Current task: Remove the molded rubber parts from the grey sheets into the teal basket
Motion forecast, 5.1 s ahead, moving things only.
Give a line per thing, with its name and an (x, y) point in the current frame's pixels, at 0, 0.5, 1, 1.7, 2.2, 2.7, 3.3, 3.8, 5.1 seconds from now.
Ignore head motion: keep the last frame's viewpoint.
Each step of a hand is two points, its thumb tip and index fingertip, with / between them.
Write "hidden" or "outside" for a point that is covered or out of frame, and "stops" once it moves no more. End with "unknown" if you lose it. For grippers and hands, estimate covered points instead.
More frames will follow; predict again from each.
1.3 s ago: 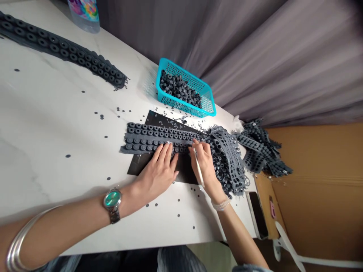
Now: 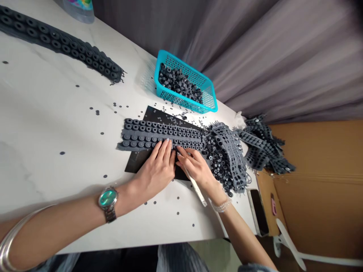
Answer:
white craft knife: (195, 186) (190, 184) (193, 175) (191, 173) (184, 176) (195, 181) (191, 187) (185, 187) (184, 177)
left hand: (173, 164)/(175, 148) (172, 165)/(174, 149) (175, 166)/(172, 149) (173, 167)/(172, 150) (174, 167)/(173, 148) (175, 169)/(172, 148) (173, 168)/(172, 148) (172, 167)/(172, 149) (166, 169)/(165, 150)
right hand: (180, 164)/(176, 159) (183, 158)/(176, 155) (180, 155)/(175, 149) (176, 154)/(171, 149) (175, 151)/(171, 149) (181, 160)/(176, 155) (174, 163)/(170, 159) (174, 161)/(168, 157) (168, 155)/(165, 150)

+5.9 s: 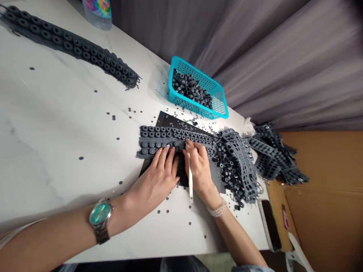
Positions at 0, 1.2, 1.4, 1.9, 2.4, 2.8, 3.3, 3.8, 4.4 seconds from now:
white craft knife: (191, 178) (197, 186) (196, 188) (195, 189) (205, 173) (197, 203) (196, 201) (186, 197) (199, 200)
left hand: (176, 176)/(178, 155) (174, 169)/(179, 151) (173, 169)/(178, 151) (173, 169)/(179, 150) (173, 171)/(178, 152) (170, 171)/(178, 154) (171, 171)/(178, 155) (171, 170)/(177, 154) (174, 174)/(181, 157)
right hand: (186, 153)/(181, 147) (184, 161)/(179, 154) (183, 162)/(178, 156) (182, 162)/(179, 157) (198, 153)/(194, 145) (182, 171)/(179, 165) (182, 170)/(178, 165) (184, 167)/(178, 160) (187, 169)/(185, 164)

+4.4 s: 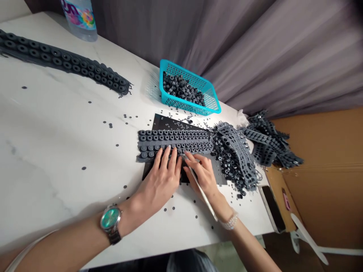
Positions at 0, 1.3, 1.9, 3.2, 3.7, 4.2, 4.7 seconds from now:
white craft knife: (202, 193) (213, 178) (201, 190) (209, 180) (198, 183) (188, 175) (214, 175)
left hand: (176, 173)/(180, 156) (181, 173)/(180, 156) (182, 173)/(182, 155) (173, 168)/(178, 152) (173, 172)/(175, 154) (175, 172)/(175, 154) (170, 157)/(172, 151)
right hand: (188, 166)/(184, 162) (203, 156)/(199, 149) (186, 166)/(181, 161) (193, 156)/(190, 150) (181, 160)/(176, 155) (182, 153)/(176, 148) (200, 153)/(198, 150)

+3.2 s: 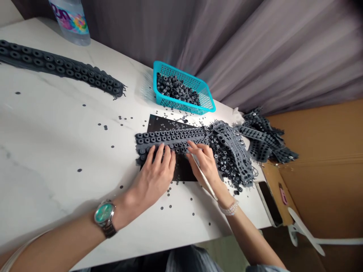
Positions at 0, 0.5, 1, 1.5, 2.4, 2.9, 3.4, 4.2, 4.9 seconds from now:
white craft knife: (204, 177) (194, 181) (184, 173) (210, 172) (235, 160) (227, 147) (201, 168) (186, 182) (200, 170)
grey molded rubber sheet: (172, 141) (173, 140) (172, 140) (173, 140) (172, 140) (177, 133) (171, 136) stops
left hand: (170, 167)/(174, 151) (170, 172)/(171, 154) (172, 171)/(171, 153) (166, 156)/(168, 150) (166, 147)/(169, 138) (167, 140)/(168, 129) (163, 159)/(171, 150) (170, 162)/(172, 151) (170, 164)/(173, 150)
right hand: (189, 155)/(185, 149) (177, 159)/(172, 154) (178, 152)/(172, 148) (196, 151)/(194, 148) (220, 147)/(213, 149) (215, 132)/(208, 135) (186, 153)/(183, 148) (176, 159)/(172, 154) (193, 150)/(191, 144)

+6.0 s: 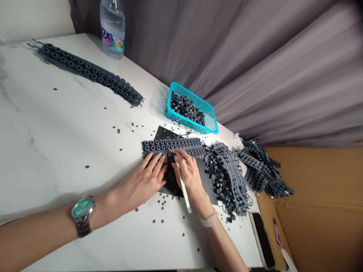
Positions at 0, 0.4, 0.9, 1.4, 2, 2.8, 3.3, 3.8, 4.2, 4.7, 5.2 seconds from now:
white craft knife: (183, 187) (180, 191) (187, 187) (181, 192) (198, 180) (178, 203) (197, 189) (180, 205) (173, 204) (189, 195) (176, 193)
right hand: (174, 164)/(170, 160) (170, 167)/(167, 162) (179, 163)/(175, 157) (171, 168)/(167, 163) (191, 162)/(190, 156) (171, 174)/(167, 170) (192, 166)/(189, 161) (169, 175)/(165, 171) (168, 175)/(162, 170) (178, 168)/(174, 163) (167, 168)/(163, 163)

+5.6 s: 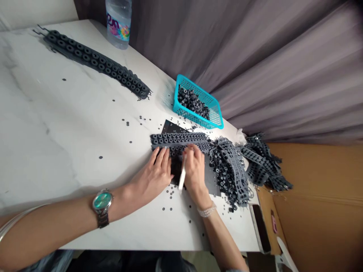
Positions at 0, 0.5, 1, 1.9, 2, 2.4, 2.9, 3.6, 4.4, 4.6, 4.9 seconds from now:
white craft knife: (183, 174) (186, 188) (182, 186) (192, 194) (192, 195) (188, 196) (180, 198) (185, 198) (198, 180) (189, 197) (185, 198)
left hand: (171, 172)/(171, 156) (163, 176)/(167, 158) (166, 177)/(168, 158) (168, 184)/(173, 168) (167, 185)/(173, 171) (163, 184)/(169, 170) (163, 186)/(170, 171) (164, 188)/(170, 173) stops
right hand: (186, 154)/(182, 150) (173, 162)/(169, 158) (170, 162)/(167, 157) (182, 166)/(179, 161) (180, 168)/(177, 163) (173, 170)/(169, 165) (173, 170)/(168, 163) (172, 171)/(168, 166) (189, 158)/(186, 154) (176, 168)/(173, 164) (173, 171)/(169, 165)

